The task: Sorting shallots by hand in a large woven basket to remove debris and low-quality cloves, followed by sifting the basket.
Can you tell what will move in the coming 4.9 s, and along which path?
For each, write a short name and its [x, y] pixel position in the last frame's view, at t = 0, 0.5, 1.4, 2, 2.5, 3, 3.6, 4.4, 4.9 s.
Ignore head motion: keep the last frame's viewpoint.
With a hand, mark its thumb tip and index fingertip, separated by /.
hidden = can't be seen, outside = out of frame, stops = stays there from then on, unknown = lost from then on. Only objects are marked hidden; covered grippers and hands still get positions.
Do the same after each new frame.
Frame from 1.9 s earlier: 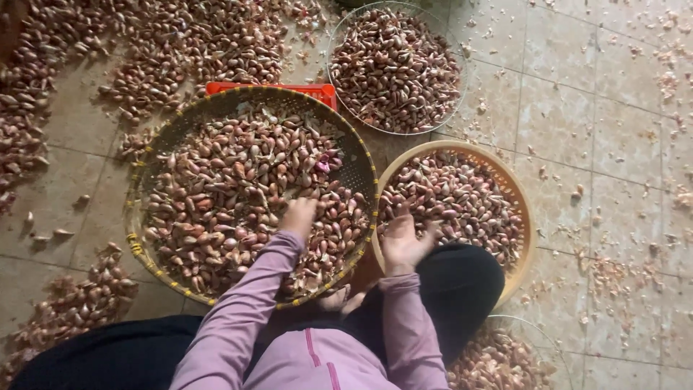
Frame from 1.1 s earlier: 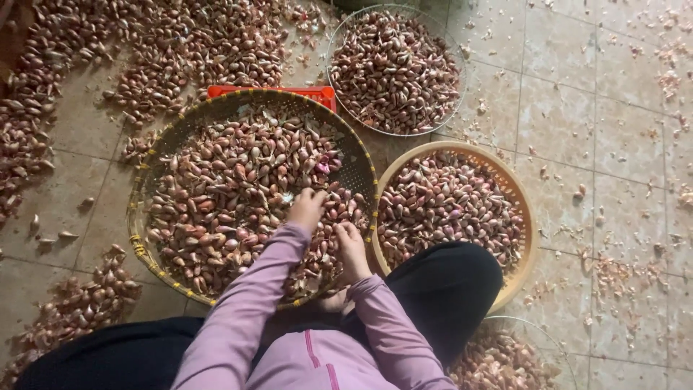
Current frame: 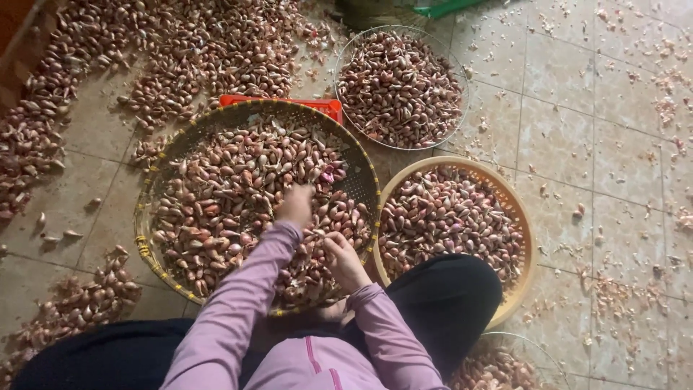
reddish-orange shallot: [212, 210] [212, 210] [246, 212] [267, 213] [281, 269] [232, 95] hidden hidden hidden
small handful of shallots: [325, 241] [322, 236] [314, 252] [321, 242] [322, 243] [332, 237] [334, 238] [331, 233] [322, 228]
left hand: [307, 207]/[314, 203] [311, 229]/[309, 224] [229, 198]/[220, 199] [262, 215]/[265, 203] [278, 271]/[289, 269] [261, 110]/[254, 95] [306, 242]/[308, 231] [299, 184]/[297, 171] [327, 233]/[326, 226]
right hand: [326, 236]/[327, 234] [326, 241]/[324, 231] [311, 247]/[309, 248] [314, 242]/[316, 237] [318, 242]/[319, 236] [325, 243]/[324, 231] [320, 244]/[329, 226] [334, 222]/[331, 236] [326, 229]/[324, 216]

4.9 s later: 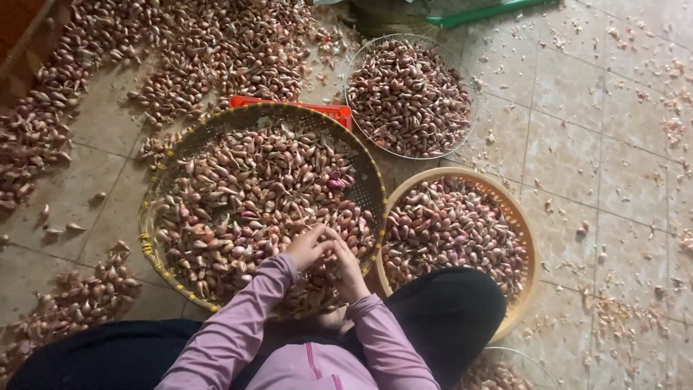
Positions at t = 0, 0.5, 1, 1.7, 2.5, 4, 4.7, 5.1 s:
small handful of shallots: [329, 239] [322, 250] [332, 240] [414, 225] hidden hidden hidden hidden
left hand: [333, 244]/[331, 237] [294, 198]/[292, 190] [305, 232]/[305, 215] [299, 217]/[300, 211] [295, 216]/[293, 202] [274, 195]/[283, 190] [241, 214]/[243, 206] [272, 237]/[267, 228]
right hand: [333, 241]/[331, 227] [322, 246]/[319, 236] [331, 237]/[330, 231] [437, 237]/[417, 232] [350, 238]/[344, 255] [326, 240]/[324, 238] [312, 238]/[316, 225] [297, 253]/[296, 227]

